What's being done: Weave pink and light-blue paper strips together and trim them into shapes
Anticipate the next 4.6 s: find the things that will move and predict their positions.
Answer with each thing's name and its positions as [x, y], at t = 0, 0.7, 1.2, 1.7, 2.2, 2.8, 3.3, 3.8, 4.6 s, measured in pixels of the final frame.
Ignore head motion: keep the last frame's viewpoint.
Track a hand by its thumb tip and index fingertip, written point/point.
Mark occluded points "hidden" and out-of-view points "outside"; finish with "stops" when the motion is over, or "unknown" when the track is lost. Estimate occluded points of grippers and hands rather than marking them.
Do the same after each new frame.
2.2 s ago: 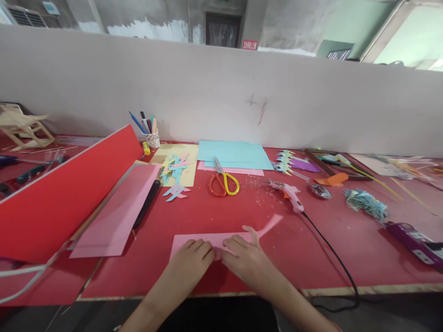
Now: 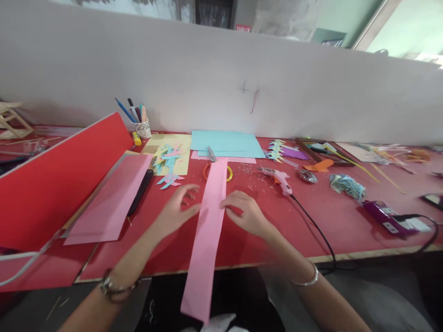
long pink paper strip: [209, 226] [217, 230] [218, 234] [215, 236] [216, 235] [206, 235] [207, 234] [216, 234] [218, 230]
left hand: [203, 207]/[203, 195] [214, 174]/[213, 172] [214, 173]/[210, 183] [212, 174]/[209, 183] [211, 174]/[205, 184] [212, 174]/[206, 184] [210, 174]/[206, 183] [211, 175]/[202, 184] [209, 175]/[202, 184]
right hand: [227, 208]/[219, 213] [213, 171]/[218, 177] [212, 173]/[217, 180] [211, 176]/[216, 184] [212, 179]/[216, 187] [216, 176]/[219, 186] [211, 175]/[215, 185] [215, 175]/[223, 185] [216, 179]/[224, 185]

